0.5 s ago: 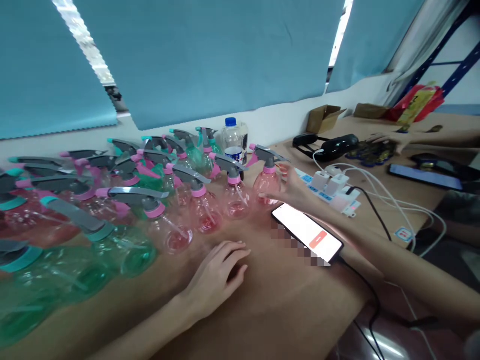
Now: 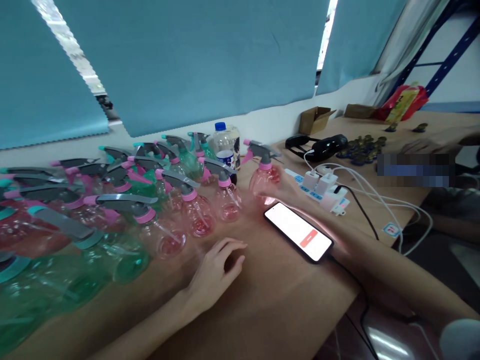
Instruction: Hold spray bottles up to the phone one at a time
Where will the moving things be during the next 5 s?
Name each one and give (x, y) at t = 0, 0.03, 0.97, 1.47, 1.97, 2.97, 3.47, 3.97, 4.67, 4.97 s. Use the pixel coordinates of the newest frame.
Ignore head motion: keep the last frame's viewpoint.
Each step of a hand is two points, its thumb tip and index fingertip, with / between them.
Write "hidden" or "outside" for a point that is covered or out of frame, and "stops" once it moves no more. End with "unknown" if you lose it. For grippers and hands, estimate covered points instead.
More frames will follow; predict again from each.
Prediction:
pink spray bottle with grey trigger head: (265, 175) (268, 172) (206, 285) (168, 324) (164, 302) stops
left hand: (241, 256)/(247, 251) (241, 255)/(247, 249) (227, 299)/(218, 260) (178, 356)/(178, 292) (165, 348)/(167, 303) (168, 346)/(175, 305) stops
right hand: (282, 209)/(273, 191) (282, 209)/(273, 191) (219, 329)/(202, 252) unknown

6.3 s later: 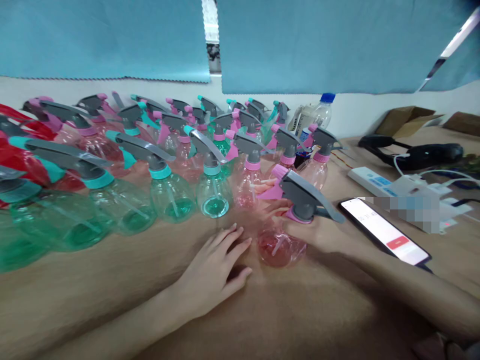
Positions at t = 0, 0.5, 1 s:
left hand: (248, 270)/(251, 242) (251, 257)/(265, 265) (265, 292)/(296, 323)

